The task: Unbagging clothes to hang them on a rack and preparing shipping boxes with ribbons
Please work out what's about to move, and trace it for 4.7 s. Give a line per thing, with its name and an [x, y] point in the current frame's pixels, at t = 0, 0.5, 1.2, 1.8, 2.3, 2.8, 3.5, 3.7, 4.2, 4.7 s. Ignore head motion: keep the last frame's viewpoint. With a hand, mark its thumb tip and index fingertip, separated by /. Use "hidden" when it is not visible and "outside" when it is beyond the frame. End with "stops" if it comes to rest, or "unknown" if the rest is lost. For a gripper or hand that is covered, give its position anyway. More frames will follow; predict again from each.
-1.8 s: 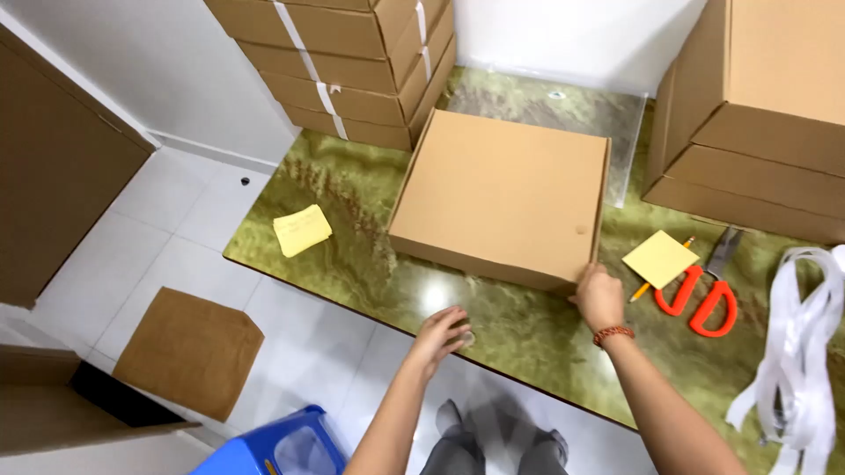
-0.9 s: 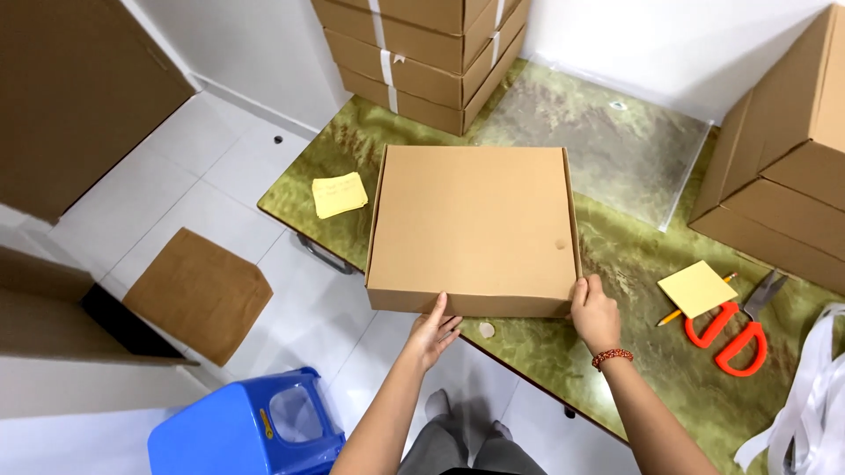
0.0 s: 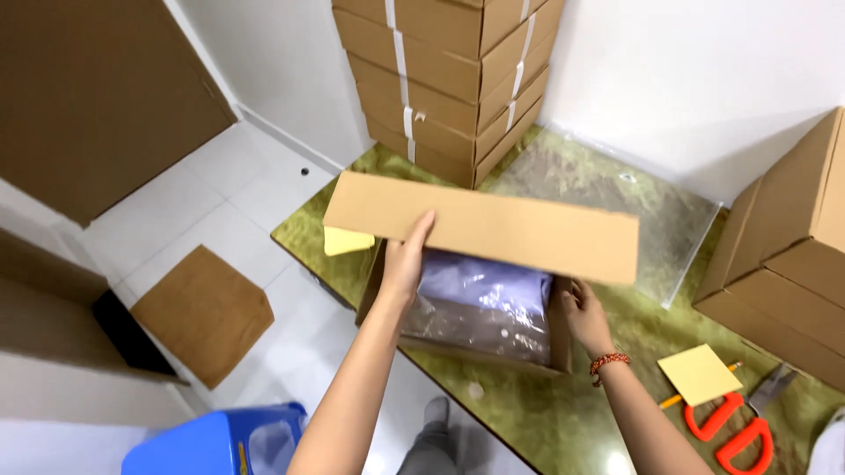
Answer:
brown cardboard mailer box: [475, 270] [484, 219] [465, 217] stops
clear plastic zip bag: [478, 314] [478, 314] [477, 310] [484, 260] [480, 289] [494, 363] [480, 384] [479, 374] [486, 376] [489, 371]
lavender shorts: [482, 281] [482, 281] [482, 286] [485, 248] [491, 263] [474, 298] stops
left hand: [436, 206]/[416, 206] [444, 129]/[453, 122] [426, 281]/[414, 282] [403, 208]/[429, 238] [388, 241]/[418, 235] [388, 379]/[400, 365] outside/[481, 455] [475, 456]/[485, 447] [475, 460]/[476, 456] [484, 455]/[480, 451]
right hand: [563, 293]/[573, 275] [558, 289]/[564, 272] [516, 324]/[539, 287] [553, 234]/[545, 236] [607, 260]/[597, 235] [640, 396]/[616, 365] outside/[537, 458] outside/[530, 455] [484, 466]/[495, 447] [492, 459]/[485, 444]

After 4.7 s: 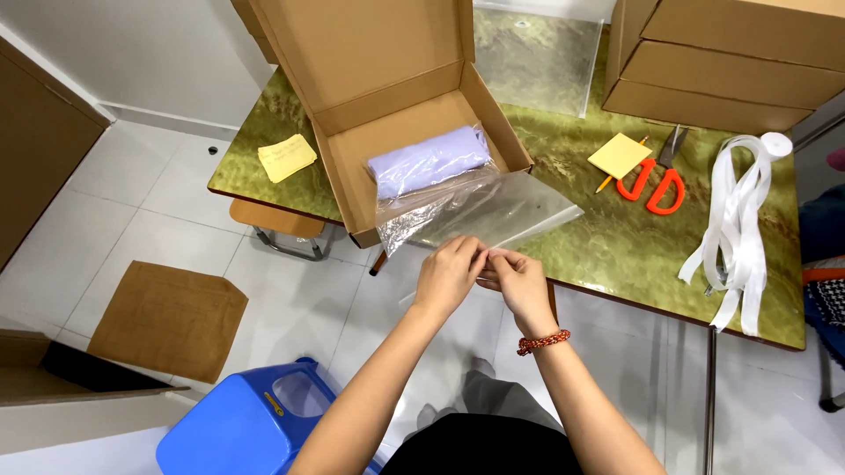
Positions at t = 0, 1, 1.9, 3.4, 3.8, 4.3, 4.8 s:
clear plastic zip bag: [465, 205] [464, 204] [474, 196] [497, 170] [499, 185] [498, 178] [498, 164]
lavender shorts: [429, 162] [429, 162] [429, 162] [402, 134] [395, 135] [403, 119] [400, 83]
left hand: [483, 255]/[479, 254] [489, 200]/[488, 199] [503, 207]/[502, 207] [393, 100]/[402, 121] [385, 102]/[398, 124] [386, 93]/[395, 106] [384, 85]/[391, 94]
right hand: [490, 257]/[482, 254] [440, 290]/[427, 284] [478, 178]/[464, 177] [453, 98]/[450, 100] [426, 114]/[437, 117] [395, 103]/[411, 105] [386, 56]/[413, 78]

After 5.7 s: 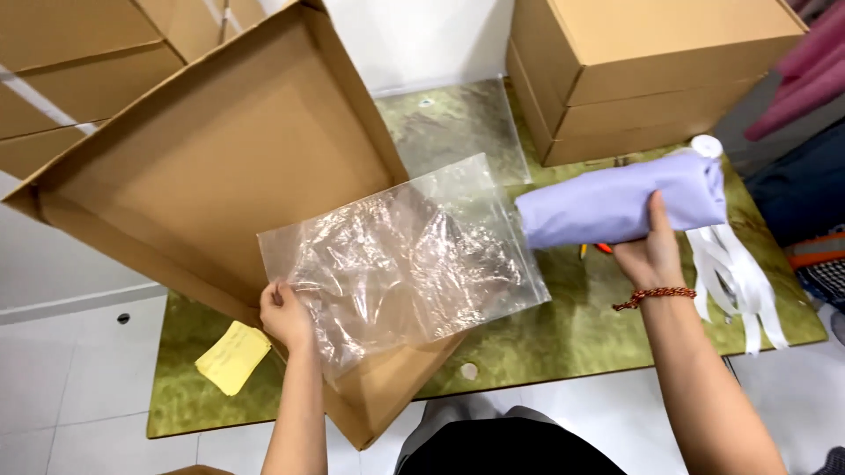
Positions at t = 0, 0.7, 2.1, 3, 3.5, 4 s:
lavender shorts: [621, 201] [636, 287] outside outside outside outside
left hand: [282, 284]/[278, 280] [604, 296]/[599, 284] outside outside outside outside
right hand: [657, 187]/[631, 190] [686, 246]/[649, 252] outside/[590, 468] outside outside unknown

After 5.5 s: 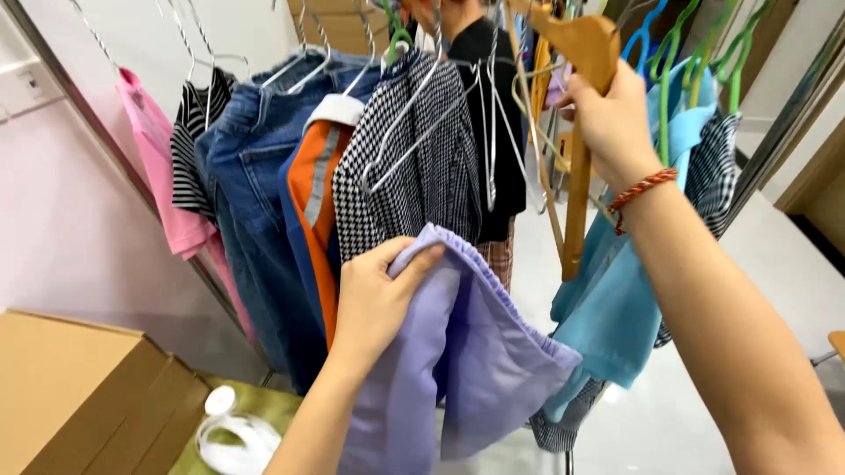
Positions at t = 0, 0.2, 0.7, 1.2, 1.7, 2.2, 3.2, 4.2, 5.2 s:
lavender shorts: [456, 356] [444, 367] [495, 401] [484, 421] [536, 457] [566, 448] [602, 416] [641, 376] [509, 361]
wooden clothes hanger: [584, 86] [633, 147] [757, 295] [613, 383] [661, 402] [682, 418] [576, 332] [695, 280] [525, 248]
left hand: [440, 250]/[438, 262] [435, 276]/[437, 276] [485, 305]/[465, 328] [449, 334]/[450, 333] [444, 358]/[451, 353] [450, 359]/[455, 350] [489, 335]/[487, 324] [588, 130]/[573, 93] [417, 148]/[420, 128]
right hand: [574, 82]/[571, 71] [622, 122]/[631, 123] [812, 308]/[736, 316] [665, 378]/[623, 379] [703, 388]/[678, 419] [699, 400]/[706, 456] [681, 397]/[644, 357] [802, 458]/[693, 386] [573, 384]/[532, 330]

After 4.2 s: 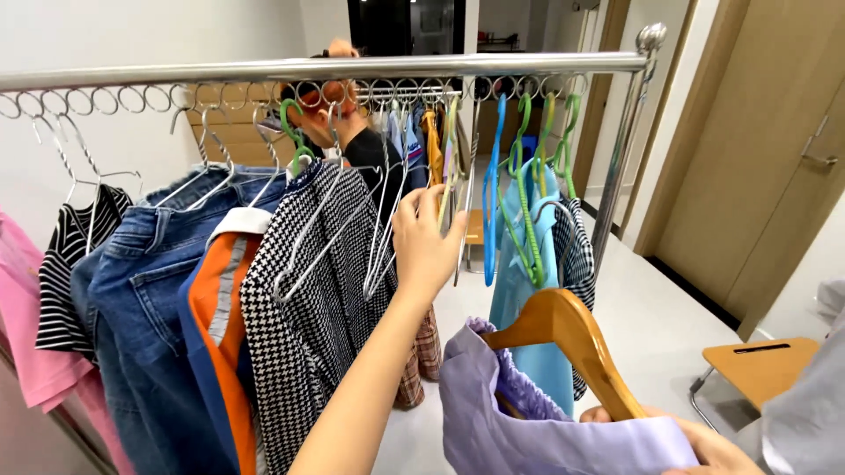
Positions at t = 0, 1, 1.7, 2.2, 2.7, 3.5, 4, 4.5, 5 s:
lavender shorts: [548, 429] [430, 446] [332, 371] [383, 346] [317, 322] hidden hidden hidden hidden
wooden clothes hanger: [561, 330] [421, 328] [348, 200] [359, 186] [309, 204] hidden hidden hidden hidden
left hand: [462, 216]/[444, 189] [313, 248]/[314, 230] [290, 277]/[292, 263] [301, 288]/[300, 273] outside/[254, 469] outside unknown
right hand: [666, 470]/[587, 427] [486, 453]/[446, 407] [314, 272]/[324, 261] [345, 242]/[357, 228] outside/[154, 472] outside unknown

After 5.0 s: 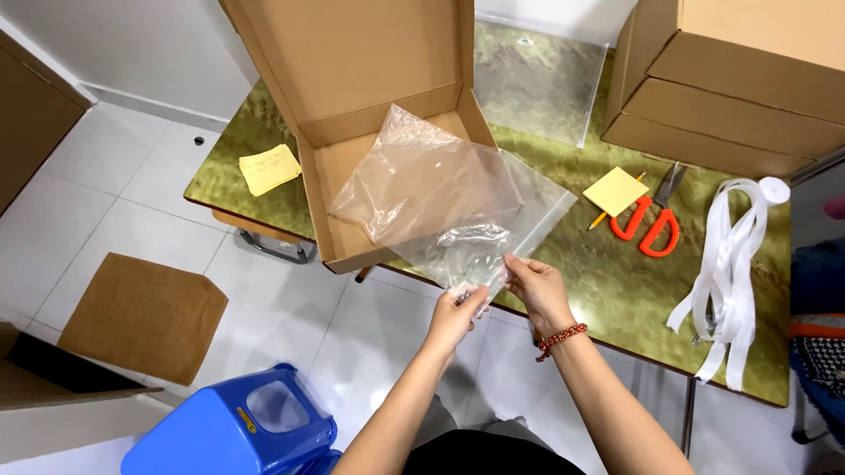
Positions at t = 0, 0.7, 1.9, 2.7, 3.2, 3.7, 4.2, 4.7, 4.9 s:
clear plastic zip bag: [452, 208] [479, 231] [449, 244] [427, 259] [413, 262] [458, 249] [618, 173] outside outside
left hand: [487, 291]/[487, 298] [382, 241]/[404, 234] [320, 263]/[323, 264] [366, 228]/[354, 202] [407, 217]/[402, 214] [459, 178]/[454, 180] [543, 70]/[546, 35] [506, 48]/[492, 20] [541, 80]/[543, 66]
right hand: [504, 256]/[505, 265] [564, 243]/[566, 246] [546, 215]/[547, 220] [457, 238]/[453, 232] [415, 228]/[412, 220] [494, 210]/[500, 211] [766, 122]/[755, 116] outside outside

